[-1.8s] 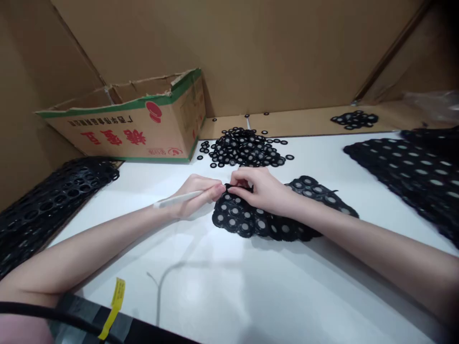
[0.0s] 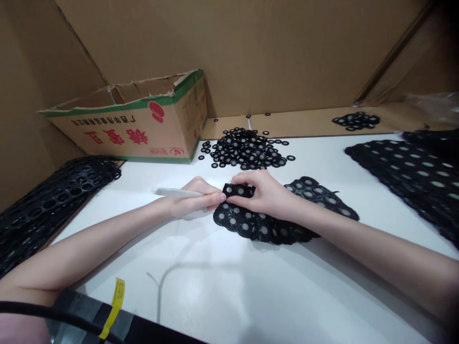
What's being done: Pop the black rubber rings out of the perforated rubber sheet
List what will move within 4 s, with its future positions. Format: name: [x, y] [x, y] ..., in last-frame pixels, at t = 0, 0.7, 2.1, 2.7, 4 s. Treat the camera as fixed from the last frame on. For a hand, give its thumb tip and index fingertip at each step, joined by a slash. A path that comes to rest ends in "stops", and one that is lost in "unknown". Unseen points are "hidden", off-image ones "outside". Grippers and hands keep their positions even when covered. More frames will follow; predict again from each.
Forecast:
black perforated rubber sheet: [285, 213] [285, 213] [287, 213] [288, 212] [216, 183]
white craft knife: [189, 194] [184, 189] [187, 185] [161, 174] hidden
left hand: [226, 196]/[205, 212] [222, 186]/[206, 208] [223, 185]/[201, 204] [193, 172]/[193, 179] [153, 189]/[166, 184]
right hand: [228, 197]/[236, 197] [227, 201]/[243, 199] [226, 200]/[236, 200] [224, 200]/[236, 197] [313, 207]/[240, 199]

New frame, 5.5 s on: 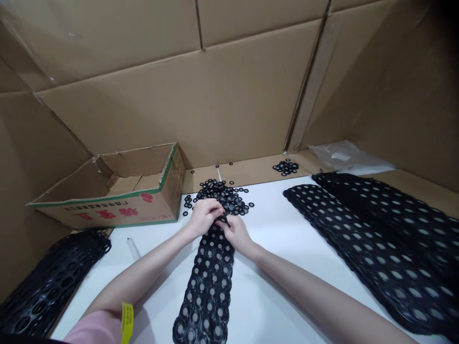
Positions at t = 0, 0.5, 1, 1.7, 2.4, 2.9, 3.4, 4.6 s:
left hand: [221, 210]/[223, 216] [206, 175]/[211, 179] [218, 198]/[222, 193] [220, 209]/[219, 210] [218, 207]/[220, 206] [217, 208]/[219, 207] [218, 207]/[218, 206] [215, 188]/[218, 189]
right hand: [217, 221]/[228, 230] [220, 218]/[219, 225] [220, 213]/[218, 209] [216, 218]/[214, 216] [218, 217]/[215, 215] stops

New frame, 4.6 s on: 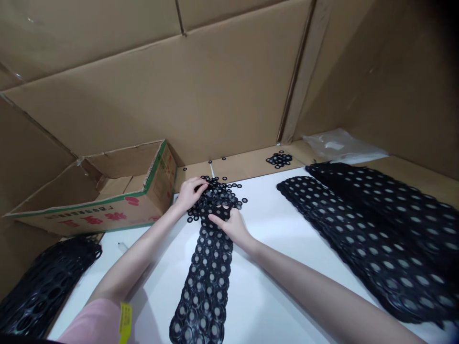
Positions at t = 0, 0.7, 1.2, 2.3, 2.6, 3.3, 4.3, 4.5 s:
left hand: [208, 185]/[211, 186] [220, 215]/[226, 209] [220, 210]/[227, 207] [204, 181]/[209, 180] [212, 208]/[215, 202] [209, 201]/[211, 204] [201, 185]/[207, 182] [208, 211]/[213, 205]
right hand: [210, 214]/[211, 213] [211, 220]/[214, 223] [212, 216]/[214, 222] [213, 209]/[212, 210] [213, 210]/[211, 209] [209, 215]/[211, 220] [207, 220]/[212, 216] [207, 218]/[211, 214]

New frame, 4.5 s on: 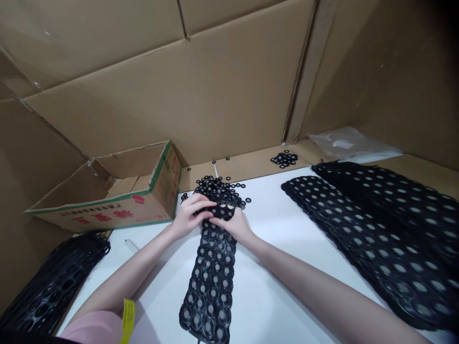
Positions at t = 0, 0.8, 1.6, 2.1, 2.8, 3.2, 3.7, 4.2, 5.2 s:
black perforated rubber sheet: [212, 268] [213, 263] [213, 264] [213, 265] [215, 260] [215, 257] [216, 248] stops
left hand: [211, 210]/[216, 205] [215, 209]/[221, 206] [207, 179]/[208, 182] [227, 212]/[233, 208] [213, 184]/[216, 185] [216, 215]/[220, 204] [216, 203]/[219, 202] [214, 206]/[220, 207] [203, 175]/[207, 178]
right hand: [210, 218]/[214, 214] [211, 217]/[213, 210] [212, 218]/[211, 211] [218, 217]/[215, 216] [216, 210]/[212, 210] [215, 209]/[215, 210] [214, 218]/[215, 202] [213, 218]/[214, 209] [213, 219]/[211, 210]

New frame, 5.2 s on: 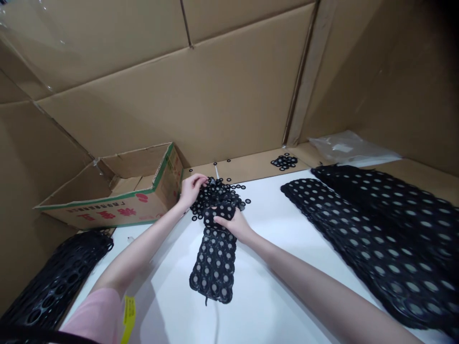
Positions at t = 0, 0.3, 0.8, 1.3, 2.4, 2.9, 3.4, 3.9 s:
left hand: [204, 176]/[207, 179] [213, 186]/[217, 185] [228, 205]/[229, 210] [211, 176]/[216, 182] [213, 205]/[218, 201] [216, 210]/[220, 206] [205, 186]/[210, 190] [205, 182]/[216, 178]
right hand: [213, 218]/[212, 210] [214, 213]/[213, 205] [214, 214]/[212, 208] [213, 218]/[212, 220] [214, 217]/[215, 204] [213, 216]/[213, 208] stops

